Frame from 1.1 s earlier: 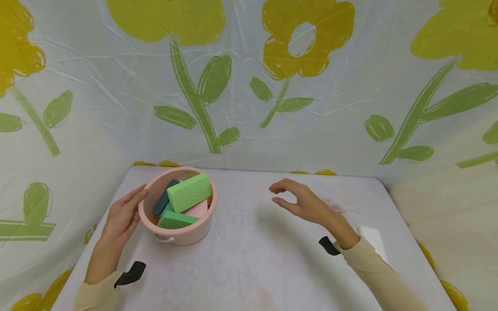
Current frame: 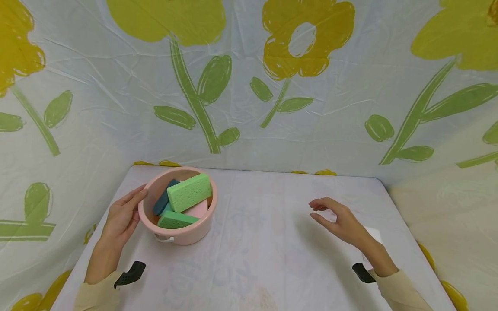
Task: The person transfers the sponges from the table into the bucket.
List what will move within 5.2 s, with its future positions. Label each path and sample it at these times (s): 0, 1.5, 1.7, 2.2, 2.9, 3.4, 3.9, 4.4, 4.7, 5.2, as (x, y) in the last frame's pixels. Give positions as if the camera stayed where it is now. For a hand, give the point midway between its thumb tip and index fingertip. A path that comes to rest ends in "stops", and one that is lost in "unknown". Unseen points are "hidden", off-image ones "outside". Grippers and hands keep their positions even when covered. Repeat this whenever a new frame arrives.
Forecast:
white rectangular sponge: (373, 244) (373, 244) (373, 244) (371, 245) (367, 241) (357, 226) (342, 214) (322, 204) (309, 198) (284, 190)
right hand: (320, 213) (378, 241) (383, 244) (384, 245) (381, 237) (373, 224) (358, 211) (338, 201) (324, 195) (299, 187)

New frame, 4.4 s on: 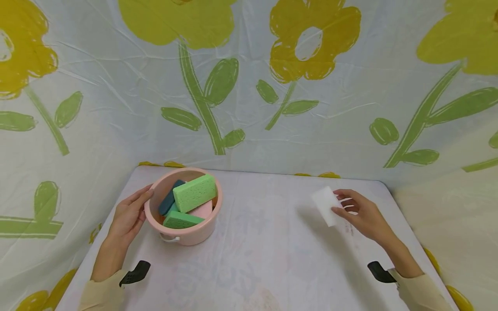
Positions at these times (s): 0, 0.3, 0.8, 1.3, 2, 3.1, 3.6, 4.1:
white rectangular sponge: (328, 206) (314, 199) (290, 191) (265, 184) (228, 180) (193, 198) (196, 202) (199, 202)
right hand: (343, 203) (329, 197) (304, 188) (280, 182) (243, 178) (204, 194) (208, 197) (234, 191)

